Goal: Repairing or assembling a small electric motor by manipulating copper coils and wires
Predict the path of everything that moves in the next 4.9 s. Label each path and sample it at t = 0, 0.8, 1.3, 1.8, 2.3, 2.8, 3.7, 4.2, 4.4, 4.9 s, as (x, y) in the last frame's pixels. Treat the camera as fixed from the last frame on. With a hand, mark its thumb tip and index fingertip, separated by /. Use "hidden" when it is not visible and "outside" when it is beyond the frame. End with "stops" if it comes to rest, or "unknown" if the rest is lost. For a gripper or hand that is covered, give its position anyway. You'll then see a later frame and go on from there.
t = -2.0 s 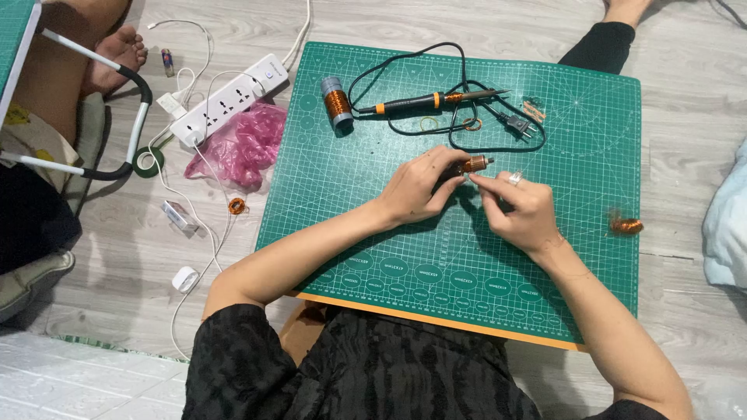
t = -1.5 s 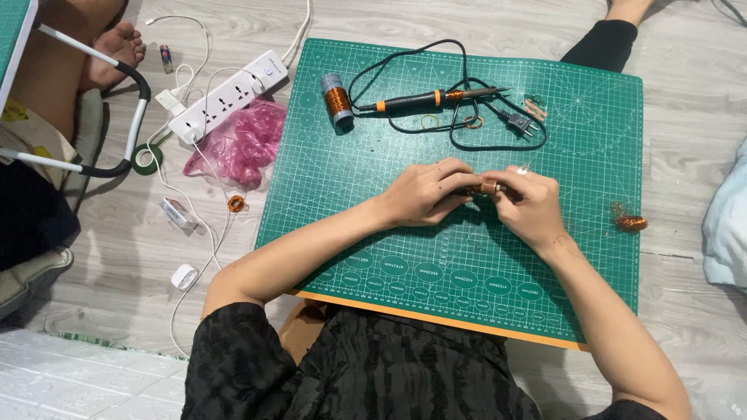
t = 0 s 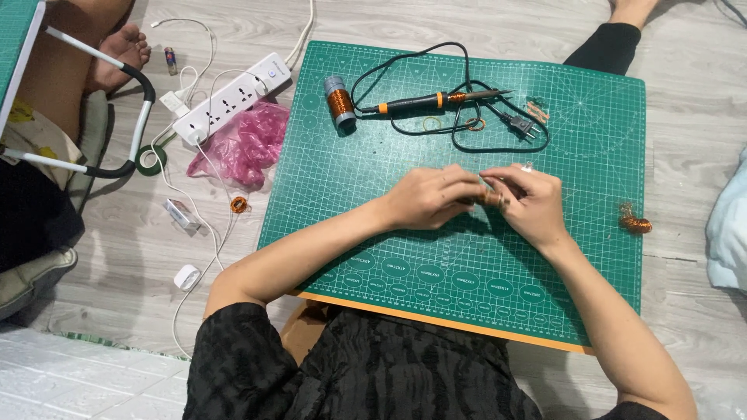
motor armature with copper windings: (481, 197) (472, 171) (480, 198) (477, 192) (471, 174) (469, 168) (480, 195) (481, 200) (470, 190) (470, 167)
loose bundle of copper wire: (635, 224) (635, 224) (635, 224) (635, 224) (635, 224) (635, 224) (638, 227) (641, 239) (636, 257) (636, 257)
left hand: (473, 205)/(483, 191) (469, 185)/(477, 163) (473, 209)/(485, 190) (469, 202)/(476, 182) (468, 187)/(474, 165) (468, 180)/(473, 161) (471, 205)/(482, 190) (474, 209)/(483, 194) (470, 198)/(479, 177) (466, 183)/(473, 160)
right hand: (486, 176)/(480, 174) (479, 190)/(479, 190) (490, 176)/(488, 174) (488, 181)/(490, 180) (479, 185)/(475, 183) (478, 188)/(473, 185) (488, 185)/(484, 180) (489, 183)/(493, 182) (483, 185)/(483, 187) (477, 192)/(477, 192)

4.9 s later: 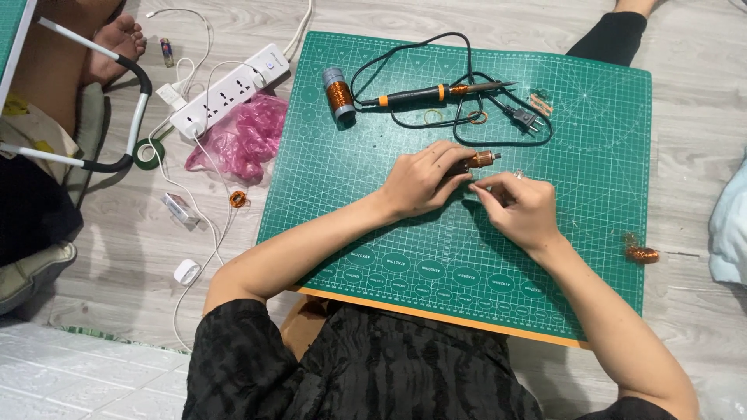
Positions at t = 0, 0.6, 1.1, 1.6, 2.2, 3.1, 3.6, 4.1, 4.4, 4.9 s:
motor armature with copper windings: (472, 162) (470, 165) (482, 192) (484, 200) (484, 204) (472, 166) (479, 188) (482, 193) (469, 169) (453, 143)
loose bundle of copper wire: (642, 254) (642, 254) (642, 254) (642, 254) (642, 254) (627, 243) (620, 237) (620, 237) (620, 237) (608, 232)
left hand: (468, 178)/(474, 154) (467, 178)/(474, 157) (474, 201)/(483, 186) (475, 208)/(485, 194) (474, 213)/(485, 198) (470, 178)/(474, 158) (471, 196)/(479, 178) (471, 202)/(482, 185) (460, 177)/(475, 161) (464, 152)/(463, 151)
right hand: (479, 187)/(479, 188) (475, 188)/(474, 188) (491, 183)/(486, 178) (492, 180)/(492, 175) (492, 184)/(492, 179) (478, 180)/(473, 175) (492, 184)/(479, 170) (485, 176)/(483, 172) (479, 179)/(479, 178) (481, 177)/(476, 175)

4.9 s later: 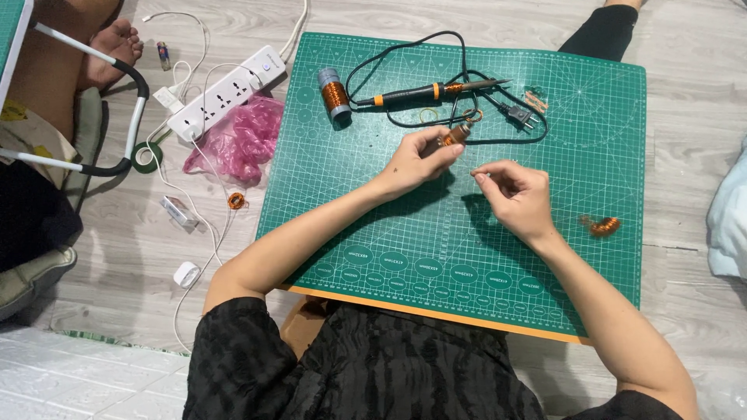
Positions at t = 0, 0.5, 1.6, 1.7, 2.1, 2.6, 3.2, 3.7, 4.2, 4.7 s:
motor armature with copper windings: (449, 140) (433, 120) (449, 162) (456, 184) (472, 214) (472, 200) (463, 162) (468, 201) (462, 185) (463, 163)
loose bundle of copper wire: (603, 226) (592, 220) (572, 218) stops
left hand: (460, 149)/(460, 148) (442, 124)/(445, 127) (460, 173)/(463, 160) (467, 198)/(471, 184) (470, 219)/(477, 210) (475, 209)/(483, 194) (458, 159)/(466, 147) (473, 218)/(476, 183) (475, 196)/(478, 180) (465, 168)/(469, 154)
right hand: (477, 174)/(472, 172) (480, 177)/(463, 173) (503, 160)/(499, 151) (501, 162)/(498, 155) (510, 150)/(507, 150) (497, 177)/(499, 180) (484, 174)/(480, 171) (485, 174)/(484, 179) (484, 181)/(487, 184) (487, 171)/(476, 174)

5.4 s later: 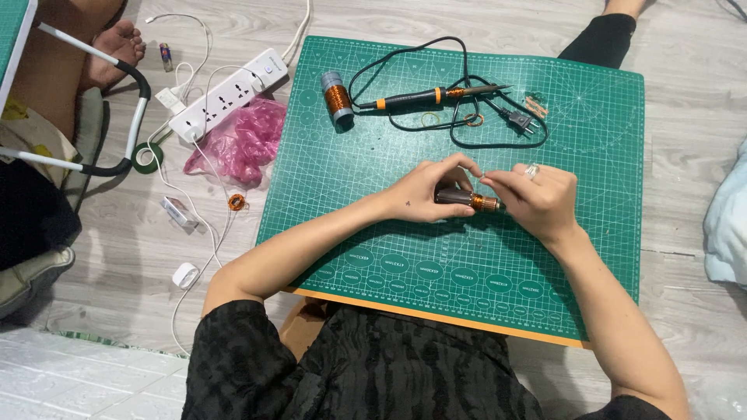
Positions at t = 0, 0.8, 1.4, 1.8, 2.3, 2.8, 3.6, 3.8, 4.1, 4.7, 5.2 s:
motor armature with copper windings: (469, 199) (464, 168) (463, 162) (467, 183) (469, 198) (460, 163) (465, 180) (468, 188) (468, 207) (468, 184) (453, 151)
left hand: (474, 214)/(482, 177) (470, 176)/(469, 159) (465, 168)/(466, 153) (471, 188)/(473, 175) (476, 210)/(481, 189) (468, 172)/(467, 154) (474, 188)/(475, 171) (474, 199)/(480, 184) (475, 221)/(481, 203) (475, 198)/(476, 180) (455, 159)/(455, 143)
right hand: (489, 172)/(490, 177) (483, 181)/(481, 183) (492, 177)/(479, 179) (498, 175)/(490, 172) (484, 181)/(493, 184) (485, 179)/(477, 181) (500, 182)/(491, 191) (494, 178)/(489, 176) (484, 181)/(488, 180) (484, 187)/(490, 190) (477, 182)/(470, 184)

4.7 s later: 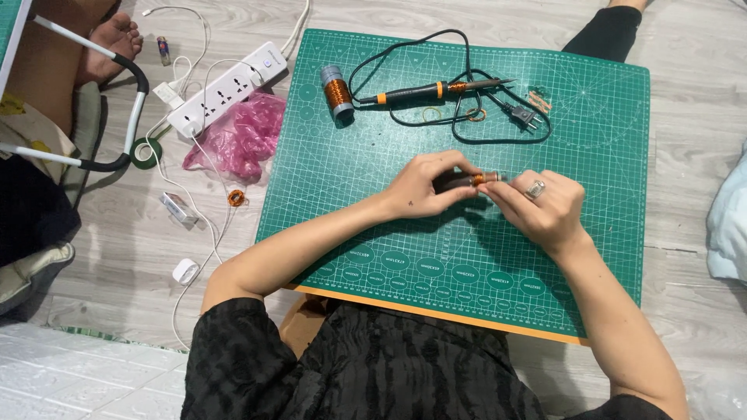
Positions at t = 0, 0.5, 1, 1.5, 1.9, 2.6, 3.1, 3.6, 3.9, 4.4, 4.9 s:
motor armature with copper windings: (470, 181) (455, 147) (442, 137) (439, 134) (457, 140) (501, 188) (485, 178) (456, 163) (435, 159) stops
loose bundle of copper wire: hidden hidden (502, 176) (503, 171) (514, 181) (558, 236) (541, 220) (516, 195) (498, 183) (487, 187) (487, 188)
left hand: (477, 194)/(478, 176) (457, 155)/(457, 139) (457, 146)/(458, 138) (451, 140)/(456, 137) (466, 148)/(473, 141) (515, 206)/(514, 200) (500, 199)/(498, 187) (475, 183)/(468, 172) (455, 181)/(451, 165) stops
right hand: (487, 183)/(493, 186) (479, 179)/(472, 180) (477, 177)/(478, 165) (482, 170)/(490, 153) (494, 178)/(500, 171) (537, 220)/(544, 215) (518, 208)/(524, 203) (496, 186)/(496, 183) (476, 174)/(477, 173) (465, 178)/(465, 177) (466, 178)/(466, 178)

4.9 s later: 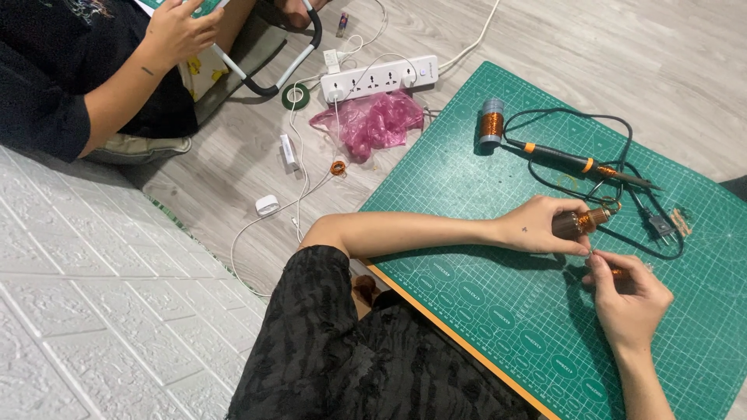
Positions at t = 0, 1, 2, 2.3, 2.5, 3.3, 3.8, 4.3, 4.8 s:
motor armature with copper windings: (580, 222) (577, 216) (577, 220) (572, 211) stops
loose bundle of copper wire: (616, 273) hidden (635, 266) (628, 266) (624, 266) (605, 268) stops
left hand: (587, 253)/(588, 234) (585, 242)/(586, 229) (586, 246)/(592, 231) (587, 236)/(587, 223) (586, 233)/(584, 218) (587, 237)/(587, 220) stops
right hand: (597, 254)/(597, 254) (591, 256)/(590, 255) (615, 254)/(628, 254) (603, 260)/(604, 264) (592, 263)/(588, 262) (580, 268)/(608, 249) (577, 266)/(598, 248) stops

